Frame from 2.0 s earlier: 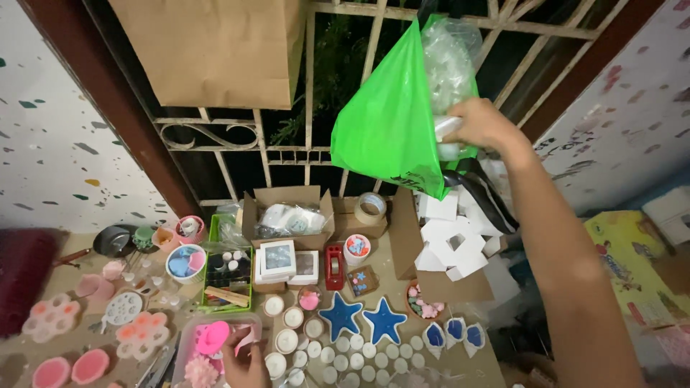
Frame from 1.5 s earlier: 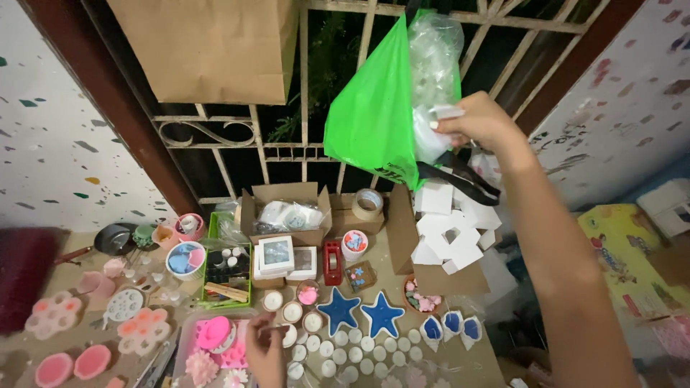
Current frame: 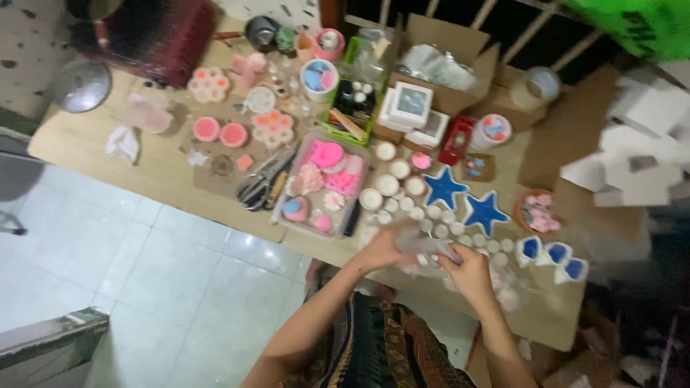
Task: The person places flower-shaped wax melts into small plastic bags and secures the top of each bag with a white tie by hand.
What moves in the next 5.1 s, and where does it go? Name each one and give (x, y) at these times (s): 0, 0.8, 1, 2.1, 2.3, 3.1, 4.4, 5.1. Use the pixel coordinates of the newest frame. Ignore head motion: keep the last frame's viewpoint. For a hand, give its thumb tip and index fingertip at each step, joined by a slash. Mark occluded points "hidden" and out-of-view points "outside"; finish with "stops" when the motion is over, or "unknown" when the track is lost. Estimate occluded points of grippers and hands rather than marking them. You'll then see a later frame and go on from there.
sheer white drawstring bag (first): (424, 248) (228, 187) (246, 179) (301, 201) (305, 196) (322, 223) (340, 180) (336, 199)
large pink flower wax melt: (309, 178) (314, 172) (313, 175) (346, 176) (347, 183) (345, 199) (342, 194) (344, 219)
left hand: (414, 258)/(416, 225) (231, 200)/(226, 194) (244, 194)/(241, 184) (301, 195)/(302, 191) (303, 197)/(297, 188) (325, 180)/(343, 178) (312, 136)/(336, 139) (343, 201)/(355, 180)
right hand: (440, 256)/(446, 246) (315, 178)/(316, 162) (316, 189)/(318, 178) (341, 181)/(355, 170) (344, 189)/(358, 178) (344, 195)/(349, 184) (403, 191)/(401, 187) (354, 207)/(360, 186)

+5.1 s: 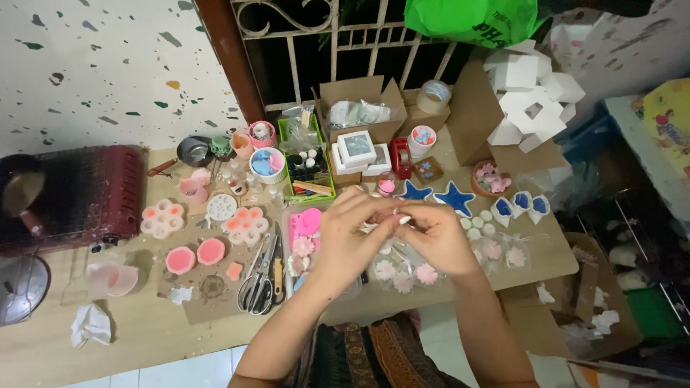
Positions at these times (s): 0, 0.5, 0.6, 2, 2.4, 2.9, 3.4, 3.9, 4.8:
sheer white drawstring bag (first): (384, 228) (384, 264) (387, 260) (378, 250) (376, 257) (375, 255) (367, 247) (374, 259) hidden
large pink flower wax melt: (374, 256) (381, 270) (383, 264) (378, 252) (374, 260) (373, 258) (364, 249) (370, 265) hidden
left hand: (396, 223)/(399, 201) (385, 247)/(385, 229) (383, 241)/(379, 218) (362, 226)/(363, 229) (361, 226)/(362, 227) (358, 222)/(358, 225) (330, 219)/(334, 222) (335, 218)/(335, 222) (390, 223)/(391, 217)
right hand: (395, 230)/(390, 212) (398, 207)/(390, 202) (392, 220)/(390, 212) (392, 231)/(382, 218) (395, 238)/(388, 230) (386, 242)/(384, 235) (414, 257)/(409, 257) (415, 273)/(417, 268) (473, 232)/(472, 218)

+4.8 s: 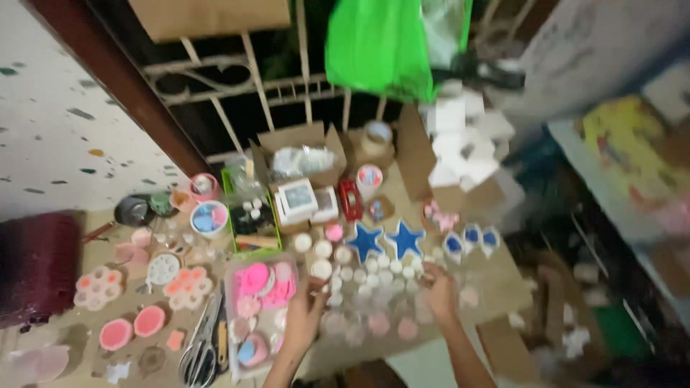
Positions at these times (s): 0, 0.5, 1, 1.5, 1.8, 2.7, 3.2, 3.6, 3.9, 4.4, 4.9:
sheer white drawstring bag (second): hidden hidden (362, 245) (385, 254) (362, 305) (115, 370) (142, 357) (175, 320) (202, 302) (252, 289) (271, 295)
pale pink flower wax melt: (247, 306) (247, 306) (247, 306) (247, 306) (247, 306) (247, 306) (240, 305) (238, 291) (245, 304) (271, 287) (287, 281)
left hand: (323, 292)/(325, 285) (249, 313)/(246, 309) (199, 361)/(198, 357) (168, 380)/(169, 380) (231, 342)/(231, 335) (126, 367)/(130, 363) (145, 358)/(151, 353) (191, 318)/(191, 326) (219, 304)/(218, 310) (277, 304)/(269, 286) (298, 311)/(279, 281)
right hand: (425, 280)/(422, 265) outside (361, 252)/(356, 245) (387, 255)/(402, 255) (367, 295)/(370, 289) (276, 315)/(265, 308) (253, 303)/(243, 294) (251, 291)/(252, 290) (258, 305)/(259, 304) (286, 283)/(289, 275) (301, 262)/(300, 260)

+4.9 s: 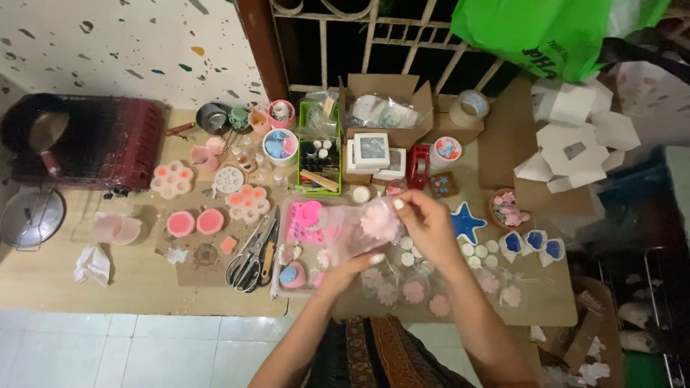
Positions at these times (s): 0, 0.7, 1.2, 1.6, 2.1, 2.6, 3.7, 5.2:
sheer white drawstring bag (second): (358, 230) (392, 216) (399, 228) (389, 231) (409, 229) (405, 245) (409, 261) (401, 257)
pale pink flower wax melt: (378, 221) (390, 228) (397, 238) (389, 242) hidden hidden (411, 267) (402, 262)
left hand: (380, 252)/(365, 219) (398, 230)/(395, 211) (360, 202)/(377, 185) (341, 203)/(362, 187) (410, 217)/(415, 204) (418, 230)/(422, 218) (408, 236)/(408, 230) (393, 226)/(392, 222)
right hand: (397, 207)/(395, 205) (438, 206)/(433, 193) (444, 207)/(444, 202) (474, 206)/(475, 203) (420, 219)/(417, 209) (419, 244)/(410, 232) (418, 242)/(416, 233) (418, 239)/(416, 228)

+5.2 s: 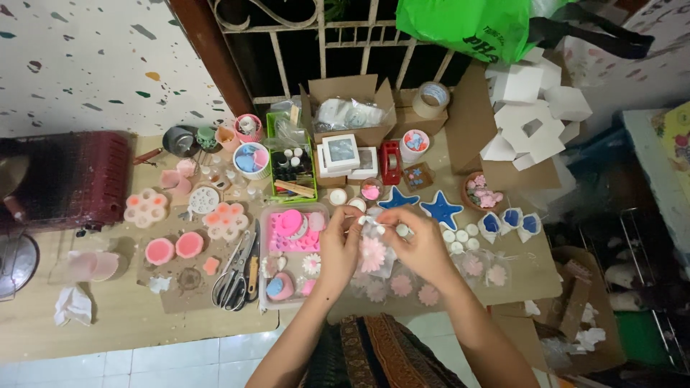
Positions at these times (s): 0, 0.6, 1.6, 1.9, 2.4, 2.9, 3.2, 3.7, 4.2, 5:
sheer white drawstring bag (second): (372, 250) (373, 251) (399, 270) (371, 281) hidden hidden hidden hidden hidden hidden
pale pink flower wax melt: (370, 254) (368, 257) (398, 273) (371, 286) hidden hidden hidden hidden hidden hidden
sheer white drawstring bag (third): hidden hidden hidden hidden hidden outside (332, 208) (260, 257) (189, 283) (273, 243)
white flower wax melt with pink center: (312, 264) (312, 264) (312, 264) (312, 264) hidden hidden hidden hidden hidden (295, 226)
left hand: (361, 221)/(360, 218) (348, 215)/(349, 213) (395, 237)/(393, 239) (355, 244)/(355, 240) (310, 223)/(307, 220) (314, 221)/(317, 209) (312, 214)/(322, 200) (249, 261)/(249, 253) (194, 283)/(179, 282) (285, 251)/(275, 229)
right hand: (386, 230)/(382, 219) (402, 253)/(401, 246) (389, 281)/(392, 266) (382, 281)/(385, 276) outside outside (357, 204)/(359, 202) (284, 253)/(282, 252) (307, 252)/(302, 245) (314, 232)/(310, 213)

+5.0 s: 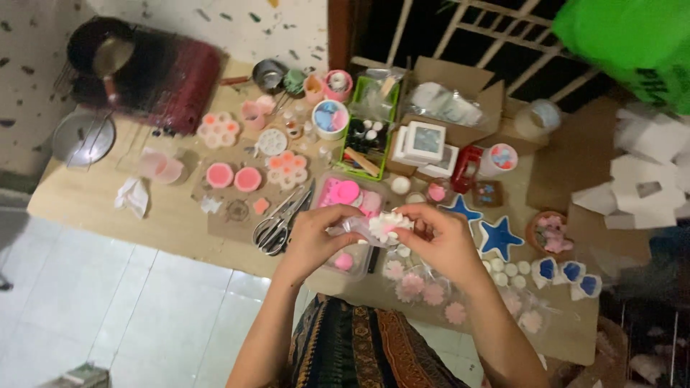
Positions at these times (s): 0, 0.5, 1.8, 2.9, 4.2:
sheer white drawstring bag (third): (350, 227) (401, 274) (448, 269) (483, 235) (458, 281)
white flower wax melt with pink center: (389, 225) (422, 238) (443, 272) hidden (453, 287)
left hand: (359, 239)/(358, 214) (408, 236)/(407, 246) (446, 222)/(468, 219) (472, 223)/(485, 207) (463, 262)/(471, 232)
right hand: (397, 233)/(399, 212) (432, 233)/(439, 225) (475, 252)/(462, 247) (511, 228)/(529, 212) (486, 249)/(482, 240)

